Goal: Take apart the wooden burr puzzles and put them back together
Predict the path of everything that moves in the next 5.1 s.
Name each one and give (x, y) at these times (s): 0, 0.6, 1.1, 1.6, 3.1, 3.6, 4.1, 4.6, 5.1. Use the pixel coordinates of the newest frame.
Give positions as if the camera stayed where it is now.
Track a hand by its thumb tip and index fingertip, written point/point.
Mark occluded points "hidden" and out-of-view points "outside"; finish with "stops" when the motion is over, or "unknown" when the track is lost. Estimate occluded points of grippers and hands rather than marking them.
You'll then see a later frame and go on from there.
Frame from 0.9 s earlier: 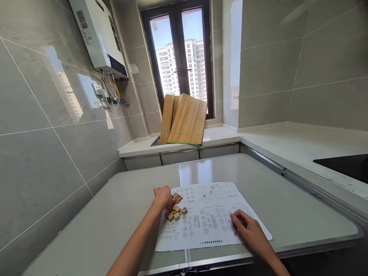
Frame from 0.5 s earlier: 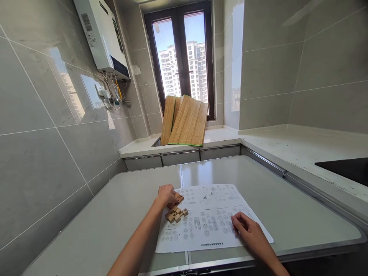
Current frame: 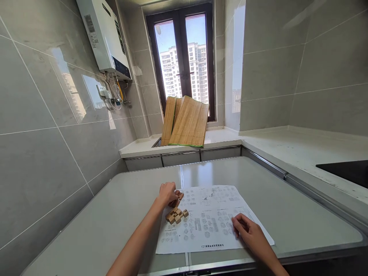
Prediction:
dark brown wooden burr puzzle: (178, 199) (178, 199) (180, 195) (212, 205) (198, 209) (202, 214) (201, 214) (200, 215) (194, 211)
left hand: (177, 194)/(175, 189) (180, 194)/(177, 190) (182, 192)/(180, 188) (219, 203)/(217, 202) (200, 210)/(201, 217) (198, 210)/(199, 223) (198, 213)/(201, 202) (199, 217)/(202, 203) (197, 222)/(200, 211)
right hand: (232, 218)/(236, 230) (232, 218)/(236, 230) (232, 218)/(237, 231) (217, 203)/(214, 204) (217, 217)/(218, 223) (215, 220)/(213, 227) (207, 221)/(211, 225) (206, 221)/(204, 221) (202, 218)/(203, 219)

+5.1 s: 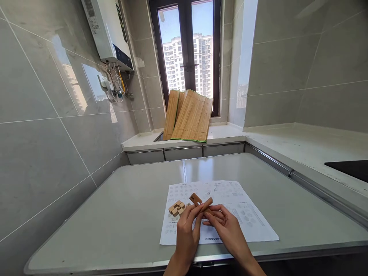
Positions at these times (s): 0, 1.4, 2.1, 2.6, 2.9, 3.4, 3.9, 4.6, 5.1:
dark brown wooden burr puzzle: (199, 204) (196, 208) (191, 214) (191, 214) (195, 215) (199, 218) (197, 219) (196, 216) (203, 225)
left hand: (202, 214)/(205, 204) (195, 207)/(200, 207) (187, 209)/(193, 208) (188, 210)/(193, 208) (192, 212)/(196, 212) (194, 214)/(197, 213) (193, 213)/(198, 215) (196, 217)/(198, 209) (207, 230)/(196, 205)
right hand: (207, 211)/(208, 212) (201, 216)/(202, 216) (225, 218)/(225, 213) (223, 222)/(225, 223) (218, 217)/(217, 220) (207, 222)/(209, 210) (208, 222)/(207, 208) (201, 222)/(198, 218) (210, 221)/(210, 232)

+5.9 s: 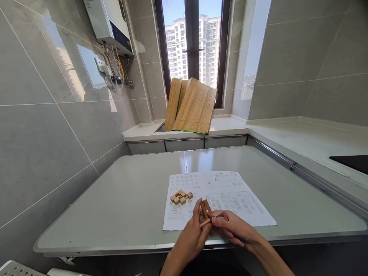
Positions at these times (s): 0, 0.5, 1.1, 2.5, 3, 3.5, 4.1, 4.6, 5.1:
dark brown wooden burr puzzle: (206, 213) (206, 215) (206, 212) (237, 172) stops
left hand: (211, 225)/(201, 197) (213, 232)/(203, 201) (213, 233)/(203, 200) (207, 226)/(209, 216) stops
right hand: (209, 218)/(206, 221) (206, 221)/(203, 222) (206, 215)/(204, 219) (230, 173)/(237, 179) (235, 173)/(245, 172) (227, 206)/(227, 195) (231, 203)/(230, 197) stops

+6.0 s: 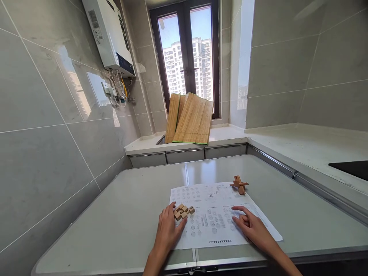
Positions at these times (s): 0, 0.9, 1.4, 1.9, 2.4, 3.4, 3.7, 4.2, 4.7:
light wooden burr puzzle: (183, 212) (197, 217) (194, 219) (195, 224) (194, 225) (197, 232) stops
left hand: (184, 217)/(177, 204) (203, 233)/(199, 210) (196, 234)/(187, 212) (198, 239)/(189, 215) (198, 239)/(188, 215) (206, 252)/(198, 221) stops
right hand: (233, 216)/(231, 211) (206, 223)/(200, 213) (208, 216)/(205, 211) (210, 217)/(206, 217) (206, 227)/(204, 225) (203, 229)/(208, 239) (204, 226)/(208, 236) stops

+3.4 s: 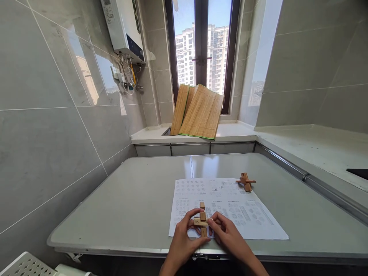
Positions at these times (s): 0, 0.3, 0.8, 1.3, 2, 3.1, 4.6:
light wooden burr puzzle: (202, 221) (201, 219) (202, 219) (202, 220) (195, 212) (198, 217) (198, 219)
left hand: (210, 241)/(203, 211) (209, 240)/(203, 211) (211, 241)/(204, 212) (211, 241)/(205, 212) (200, 222)/(189, 203) (202, 230)/(191, 205) (206, 236)/(195, 207)
right hand: (208, 219)/(211, 228) (209, 216)/(211, 226) (208, 216)/(213, 227) (208, 215)/(212, 227) (204, 219)/(203, 213) (210, 236)/(205, 215) (201, 210)/(199, 222)

